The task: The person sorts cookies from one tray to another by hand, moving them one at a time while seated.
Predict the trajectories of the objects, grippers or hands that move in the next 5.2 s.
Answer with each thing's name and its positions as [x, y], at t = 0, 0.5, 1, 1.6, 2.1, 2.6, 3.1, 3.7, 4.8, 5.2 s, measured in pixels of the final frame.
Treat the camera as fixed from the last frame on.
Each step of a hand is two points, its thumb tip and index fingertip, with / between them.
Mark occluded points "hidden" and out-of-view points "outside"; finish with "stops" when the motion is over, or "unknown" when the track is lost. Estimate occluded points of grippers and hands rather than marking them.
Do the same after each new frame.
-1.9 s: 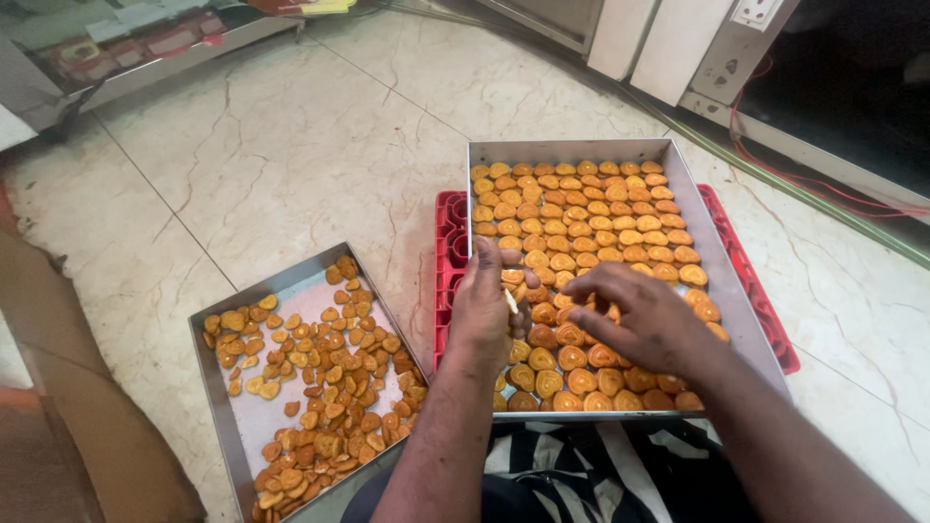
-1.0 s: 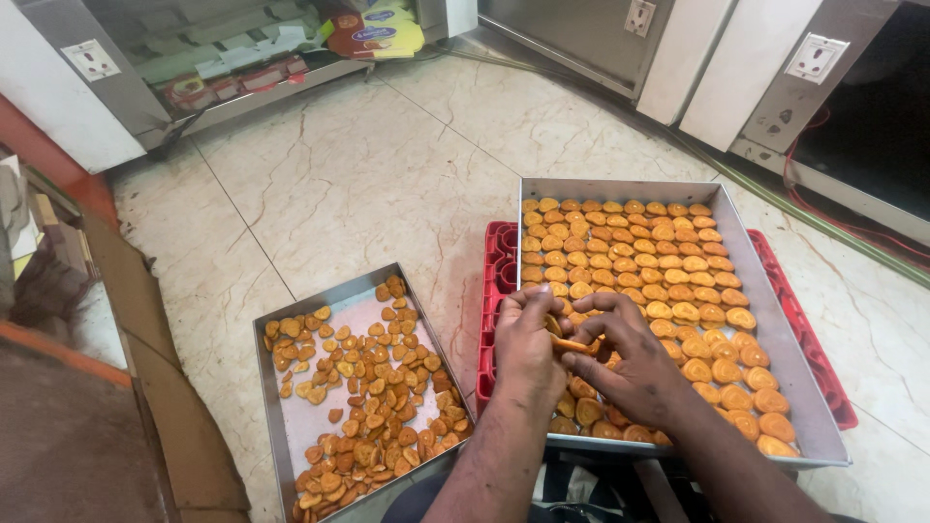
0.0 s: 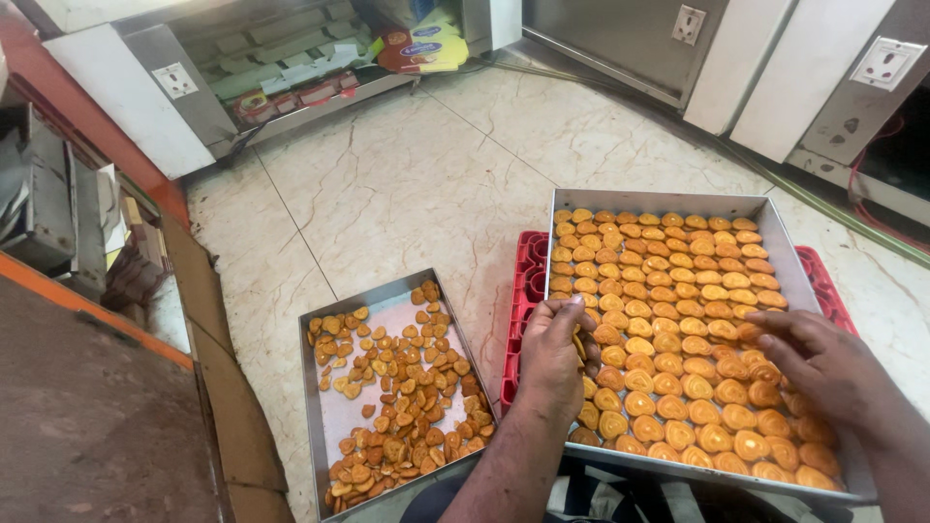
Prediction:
small handful of golden cookies: [578, 344] [579, 347] [578, 345] [575, 351] [581, 349] [634, 355] [650, 382] [669, 416] [663, 400] hidden
golden swirl cookie: hidden hidden hidden hidden hidden hidden [650, 402] [771, 323] [786, 337] [791, 338]
left hand: [576, 298]/[575, 309] [576, 300]/[575, 310] [573, 301]/[573, 308] [572, 304]/[572, 312] [579, 302]/[577, 308] [579, 306]/[624, 305] [659, 344]/[661, 347] [674, 350]/[671, 359] [615, 333]/[663, 352] [610, 313]/[608, 319]
right hand: [759, 337]/[758, 320] [759, 339]/[756, 324] [763, 333]/[752, 308] [749, 334]/[747, 320] [738, 345]/[743, 340] [739, 388]/[726, 360] [676, 412]/[676, 390] [809, 323]/[795, 316] [787, 350]/[794, 329] [684, 456]/[685, 434]

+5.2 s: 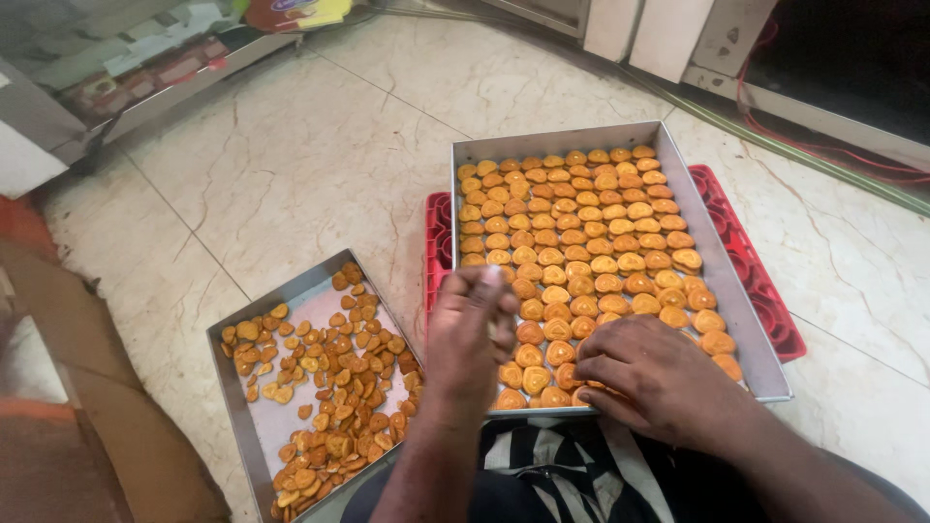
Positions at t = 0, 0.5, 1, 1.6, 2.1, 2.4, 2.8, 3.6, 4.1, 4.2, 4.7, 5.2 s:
large handful of golden cookies: hidden hidden hidden [300, 385] [313, 383] [320, 378] [330, 371] [347, 359] [295, 371] [303, 377] [314, 370] [292, 337]
left hand: [492, 273]/[496, 278] [292, 387]/[252, 398] [370, 430]/[317, 413] [272, 364]/[293, 362] [324, 382]/[302, 380] [288, 345]/[238, 347] [251, 278]/[207, 296] [356, 368]/[343, 355] [272, 360]/[291, 348] [282, 362]/[307, 353] [300, 356]/[294, 344] [292, 324]/[276, 318]
right hand: [582, 399]/[583, 377] [572, 386]/[567, 353] [591, 383]/[587, 361] [577, 386]/[573, 363] [570, 389]/[568, 360] [633, 393]/[622, 363] [699, 422]/[690, 392] [554, 379]/[551, 361] [568, 385]/[569, 373] stops

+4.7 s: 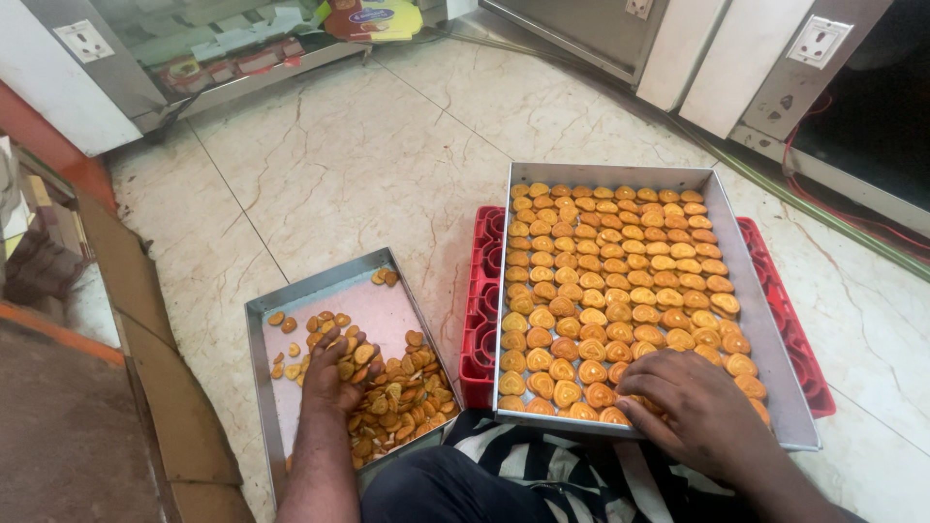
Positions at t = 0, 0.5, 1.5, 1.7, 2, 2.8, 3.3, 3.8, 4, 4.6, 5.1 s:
large handful of golden cookies: [355, 359] [345, 322] [652, 360] [646, 354] [646, 357] [646, 354] [643, 353] [644, 355] [644, 358] [600, 347] [467, 306]
golden swirl cookie: hidden hidden [807, 336] [778, 298] [731, 278] [735, 296] [733, 296] [733, 298] [735, 298] [731, 331] [731, 331]
golden swirl cookie: hidden hidden hidden hidden hidden hidden hidden hidden hidden [623, 361] [550, 344]
left hand: [344, 342]/[338, 330] [348, 309]/[332, 301] [665, 341]/[653, 316] [660, 333]/[649, 309] [660, 334]/[648, 311] [658, 336]/[648, 313] [657, 333]/[647, 312] [655, 335]/[646, 313] [655, 332]/[653, 315] [612, 323]/[615, 329] [437, 267]/[448, 270]
right hand: [623, 405]/[623, 389] [621, 410]/[621, 394] [798, 347]/[818, 321] [791, 302]/[794, 287] [761, 297]/[736, 276] [743, 306]/[749, 303] [744, 307]/[741, 299] [748, 314]/[746, 307] [744, 314]/[746, 303] [622, 381]/[635, 350] [559, 358]/[547, 332]

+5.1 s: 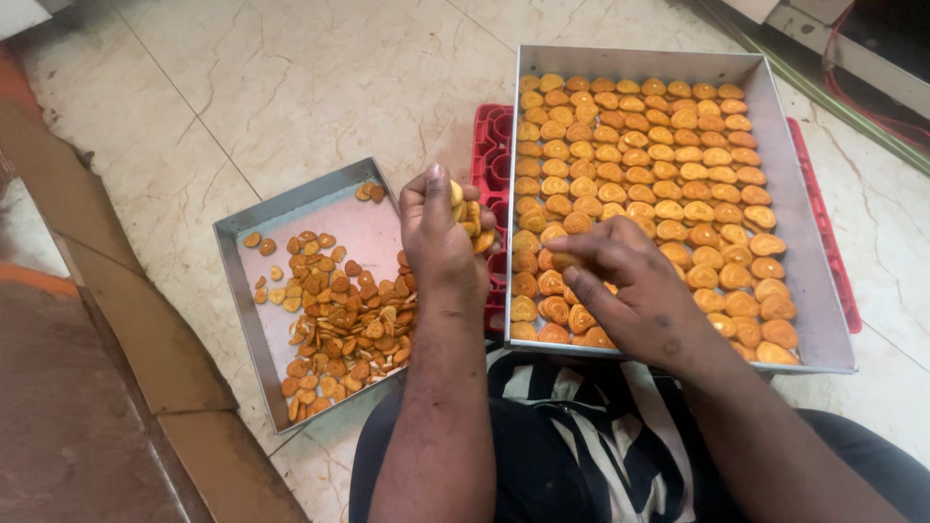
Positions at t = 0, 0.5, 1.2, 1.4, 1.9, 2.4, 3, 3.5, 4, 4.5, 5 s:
large handful of golden cookies: [468, 216] [482, 210] [493, 214] [520, 222] [536, 231] [553, 240] [508, 223] [506, 220] [511, 218] [550, 248] [505, 229]
golden swirl cookie: [565, 260] [535, 313] [523, 329] stops
golden swirl cookie: hidden hidden hidden hidden [618, 246] [644, 238] [554, 325] stops
golden swirl cookie: hidden hidden hidden hidden hidden hidden hidden hidden hidden [577, 275] [621, 252]
left hand: [432, 168]/[444, 173] [444, 162]/[456, 166] [453, 163]/[471, 166] [475, 163]/[521, 174] [612, 210]/[607, 234] [554, 182]/[556, 193] [484, 163]/[487, 170] [477, 166]/[483, 171] [468, 167]/[495, 169] [529, 194]/[532, 204] [480, 176]/[491, 192]
right hand: [574, 276]/[562, 246] [527, 334]/[533, 314] [534, 321]/[531, 314] [570, 274]/[569, 250] [615, 258]/[620, 242] [655, 246]/[642, 226] [555, 324]/[564, 307] [561, 327]/[559, 318] [567, 302]/[571, 294] [567, 292]/[586, 261] [616, 262]/[618, 246]

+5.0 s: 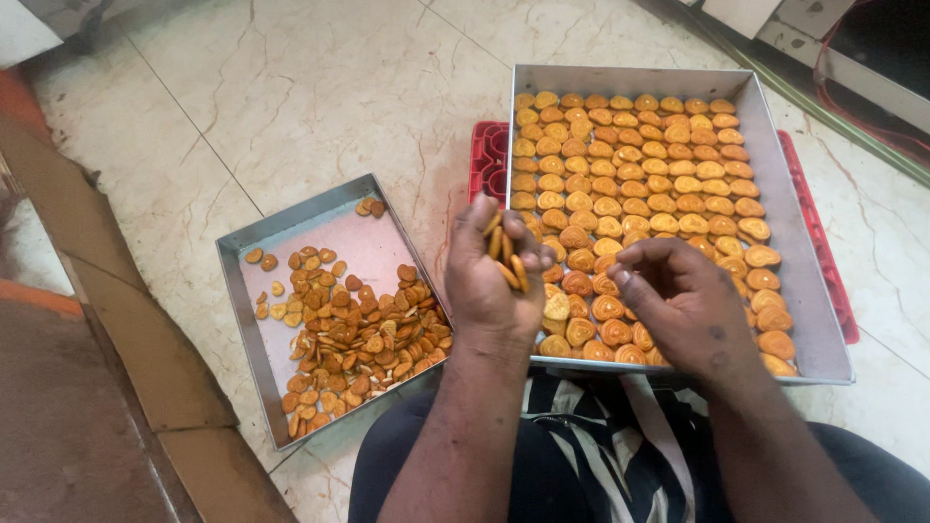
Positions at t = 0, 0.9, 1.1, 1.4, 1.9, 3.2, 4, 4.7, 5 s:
large handful of golden cookies: [504, 251] [488, 247] [489, 245] [497, 246] [541, 259] [563, 272] [569, 274] [606, 295] [615, 296]
golden swirl cookie: [619, 272] [585, 298] [594, 347] [592, 349] [594, 353] [594, 353] [594, 353] hidden hidden
golden swirl cookie: hidden hidden hidden hidden [555, 274] [635, 355] stops
golden swirl cookie: hidden hidden hidden hidden hidden hidden [584, 284] [651, 322] [694, 331]
left hand: [479, 200]/[490, 216] [462, 198]/[469, 203] [465, 198]/[467, 201] [475, 197]/[476, 201] [507, 215]/[536, 217] [553, 219]/[559, 228] [513, 223]/[565, 228] [572, 235]/[606, 252] [608, 243]/[613, 255]
right hand: [614, 281]/[616, 265] [598, 304]/[598, 291] [599, 340]/[598, 326] [592, 344]/[598, 334] [584, 315]/[589, 274] [632, 348]/[634, 335] [634, 333]/[630, 317] [651, 335]/[677, 325] [691, 336]/[704, 324]

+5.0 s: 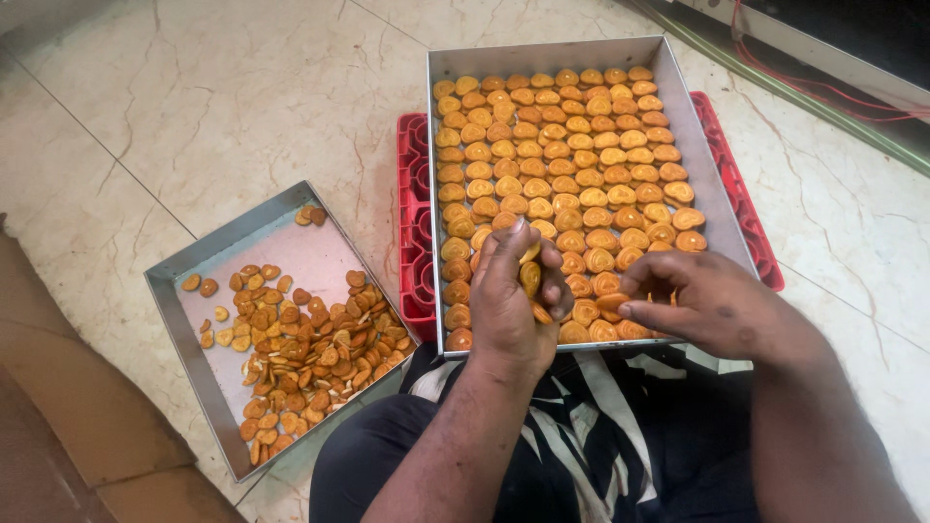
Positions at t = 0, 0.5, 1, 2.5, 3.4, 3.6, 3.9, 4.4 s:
large handful of golden cookies: [532, 278] [535, 277] [548, 268] hidden [534, 283] [530, 281] [541, 291] [546, 291]
golden swirl cookie: [613, 302] [604, 329] stops
golden swirl cookie: hidden hidden [552, 251] [636, 332] stops
golden swirl cookie: hidden hidden hidden hidden [550, 309] [613, 287] [697, 297] [681, 321]
left hand: [518, 225]/[527, 236] [515, 221]/[535, 235] [540, 239]/[566, 221] [562, 233]/[580, 246] [494, 231]/[536, 242] [497, 226]/[532, 238] [535, 229]/[547, 243] [541, 233]/[549, 244]
right hand: [616, 306]/[630, 292] [609, 329]/[606, 312] [600, 293]/[604, 264] [638, 332]/[629, 311] [558, 325]/[550, 304] [633, 283]/[621, 279] [703, 288]/[700, 265] [682, 315]/[693, 312]

